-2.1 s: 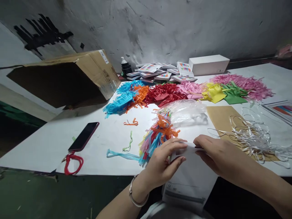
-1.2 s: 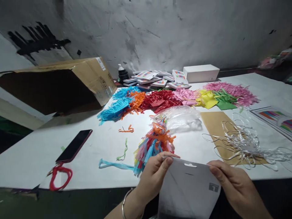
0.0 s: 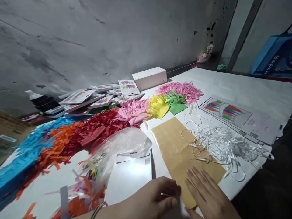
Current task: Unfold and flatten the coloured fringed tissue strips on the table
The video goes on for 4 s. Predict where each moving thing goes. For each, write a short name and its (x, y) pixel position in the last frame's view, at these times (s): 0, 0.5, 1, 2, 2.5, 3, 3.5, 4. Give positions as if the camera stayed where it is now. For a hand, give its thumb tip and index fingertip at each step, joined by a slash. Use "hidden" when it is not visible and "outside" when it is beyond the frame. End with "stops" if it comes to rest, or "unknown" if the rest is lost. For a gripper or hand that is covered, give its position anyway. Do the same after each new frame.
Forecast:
brown sticker backing sheet: (185, 157) (189, 162) (182, 168) (185, 179) (185, 180) (183, 179) (185, 179) (186, 179)
left hand: (180, 203)/(184, 193) (170, 165)/(166, 162) (177, 179)/(181, 174) (173, 176)/(175, 174) (174, 176)/(174, 171) (174, 172)/(177, 171) (175, 174)/(176, 171) (175, 175)/(178, 171)

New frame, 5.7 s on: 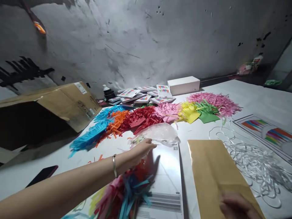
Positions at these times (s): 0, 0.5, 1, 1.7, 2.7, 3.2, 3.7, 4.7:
white tassel bunting package: hidden (168, 188) outside outside outside outside outside outside
multicoloured tissue tassel bundle: (123, 192) (123, 192) (123, 192) (123, 192) (123, 192) (123, 192) (123, 192) outside

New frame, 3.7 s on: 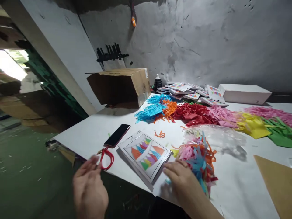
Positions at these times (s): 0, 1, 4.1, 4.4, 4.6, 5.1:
white tassel bunting package: (144, 154) (144, 154) hidden (221, 186) (196, 198) (217, 204)
multicoloured tissue tassel bundle: (197, 159) (177, 175) hidden hidden hidden hidden
left hand: (98, 164)/(94, 162) (154, 162)/(158, 158) unknown
right hand: (171, 169)/(163, 166) (188, 195)/(181, 184) (232, 189)/(243, 170) (227, 209)/(217, 193) outside/(206, 199) (237, 199)/(246, 181)

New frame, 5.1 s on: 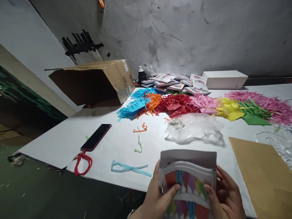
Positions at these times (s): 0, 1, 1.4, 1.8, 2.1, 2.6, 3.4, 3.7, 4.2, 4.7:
white tassel bunting package: (188, 192) (208, 164) (195, 151) (189, 148) (193, 150) (193, 151) (192, 150) stops
left hand: (174, 181)/(164, 157) (172, 142)/(175, 128) (171, 134)/(174, 126) (170, 133)/(173, 130) (172, 131)/(171, 135) (182, 130)/(178, 137) (185, 133)/(186, 137) (186, 132)/(185, 135) (190, 138)/(190, 133) (185, 131)/(186, 133)
right hand: (207, 183)/(217, 164) (239, 155)/(250, 141) (218, 143)/(217, 133) unknown

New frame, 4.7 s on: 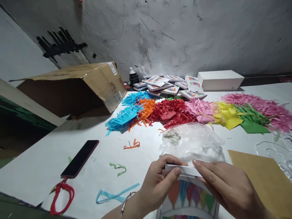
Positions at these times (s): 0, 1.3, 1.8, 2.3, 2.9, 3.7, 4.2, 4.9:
white tassel bunting package: (188, 200) (198, 199) (203, 203) (195, 209) (179, 189) (192, 215) outside (168, 169)
brown sticker backing sheet: (265, 181) (265, 181) (265, 181) (265, 181) (265, 181) (265, 181) (265, 181) outside
left hand: (180, 169)/(182, 167) (194, 185)/(183, 151) (191, 179)/(200, 179) (190, 178)/(197, 172) (194, 146)/(190, 147) (236, 177)/(223, 166) (258, 194)/(233, 178) outside/(251, 204)
right hand: (207, 177)/(196, 164) (199, 188)/(179, 180) (215, 180)/(208, 183) (218, 190)/(206, 179) (175, 188)/(179, 161) (254, 193)/(242, 173) outside/(265, 194) outside

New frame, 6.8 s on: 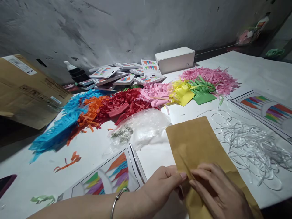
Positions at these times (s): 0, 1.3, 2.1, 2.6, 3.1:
white tassel bunting package: (104, 182) (103, 206) outside hidden hidden
brown sticker backing sheet: (205, 164) (189, 176) stops
left hand: (190, 173)/(184, 196) (126, 164)/(128, 151) (107, 200)/(116, 165) unknown
right hand: (196, 180)/(192, 179) (136, 204)/(150, 170) outside/(156, 178) unknown

